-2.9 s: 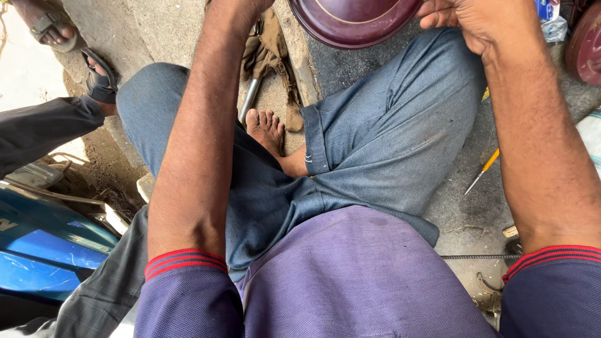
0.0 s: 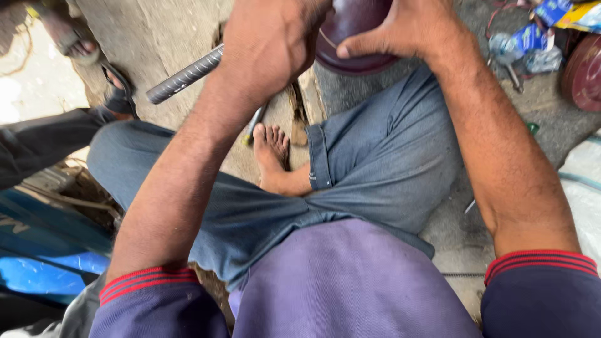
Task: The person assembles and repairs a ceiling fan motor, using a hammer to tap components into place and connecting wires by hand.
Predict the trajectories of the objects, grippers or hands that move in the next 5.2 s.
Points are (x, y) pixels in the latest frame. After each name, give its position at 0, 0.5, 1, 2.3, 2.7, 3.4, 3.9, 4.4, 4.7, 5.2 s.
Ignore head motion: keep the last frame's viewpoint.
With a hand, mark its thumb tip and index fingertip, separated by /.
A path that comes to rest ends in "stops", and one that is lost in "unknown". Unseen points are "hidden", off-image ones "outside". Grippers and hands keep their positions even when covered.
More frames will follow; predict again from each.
maroon fan motor with shaft and wires: hidden hidden (356, 37) outside (446, 138) (441, 136) (432, 154) (456, 157) stops
steel claw hammer: (208, 64) (208, 67) (258, 54) (231, 73) stops
left hand: (315, 20)/outside (309, 26)/outside (319, 30)/outside outside (406, 85)/(424, 50) (398, 102)/(402, 81) (380, 105)/(389, 87) (409, 226)/(478, 138) (424, 212)/(479, 136) (431, 214)/(481, 136)

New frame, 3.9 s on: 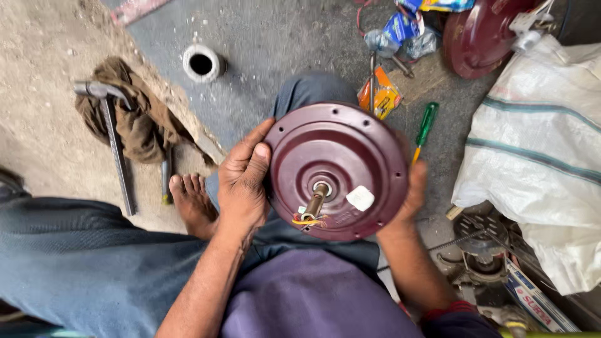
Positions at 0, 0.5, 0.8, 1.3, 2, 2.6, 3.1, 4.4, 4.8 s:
maroon fan motor with shaft and wires: (335, 172) (356, 170) (355, 165) (355, 166) (333, 181) (310, 200) (322, 200) (334, 231) (308, 236)
left hand: (267, 147)/(273, 122) (332, 250)/(360, 158) (344, 230)/(362, 153) (350, 230)/(364, 153) (320, 191)/(315, 118) (300, 204)/(290, 148) (322, 237)/(298, 164) (168, 158)/(146, 138) (238, 277)/(213, 196)
right hand: (417, 170)/(386, 145) (436, 147)/(368, 126) (432, 143)/(365, 124) (427, 141)/(359, 125) (390, 182)/(329, 166) (348, 160)/(287, 154) (354, 170)/(299, 164) (311, 175)/(268, 179) (317, 179)/(275, 178)

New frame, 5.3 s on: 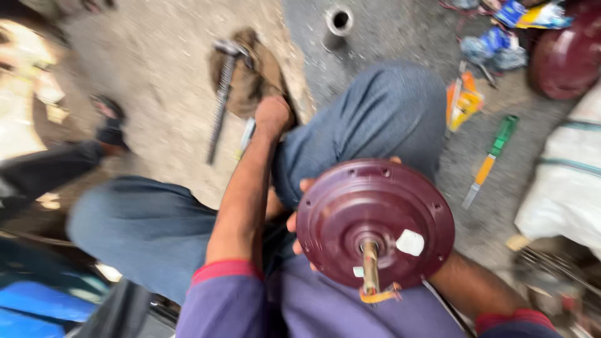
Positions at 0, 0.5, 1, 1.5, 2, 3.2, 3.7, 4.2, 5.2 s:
maroon fan motor with shaft and wires: (375, 225) (389, 198) (390, 218) (394, 200) (402, 204) (393, 189) (398, 182) (405, 177) (371, 157)
small yellow screwdriver: hidden hidden (295, 143) (300, 175) (297, 177) (292, 133) (299, 135) (314, 135) hidden
brown rag: (249, 75) (257, 68) (224, 92) stops
left hand: (278, 99)/(276, 103) (277, 114)/(276, 113) (317, 161)/(311, 148) (336, 189)/(333, 182) (343, 194)/(334, 191) (320, 168)/(317, 155) (331, 169)/(321, 165) (349, 171)/(340, 166) (330, 169)/(323, 163)
right hand: (390, 171)/(342, 164) (404, 161)/(350, 162) (414, 162)/(354, 174) (434, 158)/(410, 167) (447, 163)/(433, 170) (420, 166)/(412, 165) (430, 156)/(419, 152) (428, 150)/(418, 151) (382, 188)/(399, 130)

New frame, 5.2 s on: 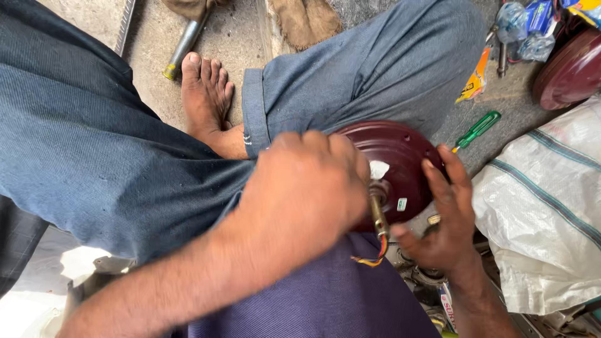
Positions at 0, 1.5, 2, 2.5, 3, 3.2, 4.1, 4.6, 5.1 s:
maroon fan motor with shaft and wires: (387, 176) (362, 184) (362, 182) (364, 180) (364, 181) (386, 187) (420, 156) (428, 224) (433, 174)
small yellow screwdriver: hidden (278, 14) (278, 14) (278, 14) (278, 14) (262, 0) hidden hidden hidden
left hand: (351, 189)/(341, 176) (343, 125)/(379, 121) (338, 123)/(372, 116) (344, 121)/(375, 117) (252, 18)/(245, 8) (236, 18)/(220, 6) (390, 128)/(385, 107) (434, 157)/(426, 149) (426, 182)/(407, 161)
right hand: (390, 218)/(436, 157) (317, 219)/(401, 163) (316, 220)/(392, 160) (317, 220)/(394, 161) (338, 201)/(400, 147) (370, 201)/(426, 145) (403, 170)/(446, 110) (394, 181)/(459, 105) (400, 179)/(455, 110)

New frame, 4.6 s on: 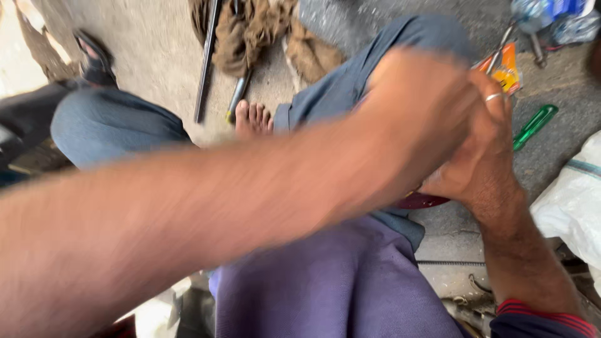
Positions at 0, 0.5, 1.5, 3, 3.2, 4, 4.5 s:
maroon fan motor with shaft and wires: (420, 195) (411, 150) outside outside outside outside outside
left hand: (415, 138)/(409, 133) (377, 149)/(362, 136) outside outside outside outside outside
right hand: (386, 164)/(414, 91) (389, 161)/(406, 95) outside unknown

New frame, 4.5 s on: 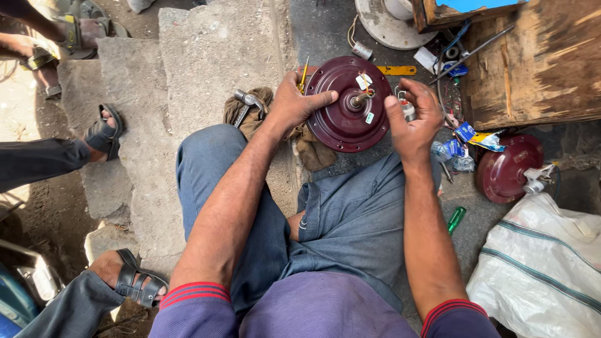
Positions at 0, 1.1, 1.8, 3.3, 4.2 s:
right hand: (388, 97)/(401, 82) outside (361, 54)/(357, 50) (355, 65)/(353, 59) (355, 63)/(356, 57)

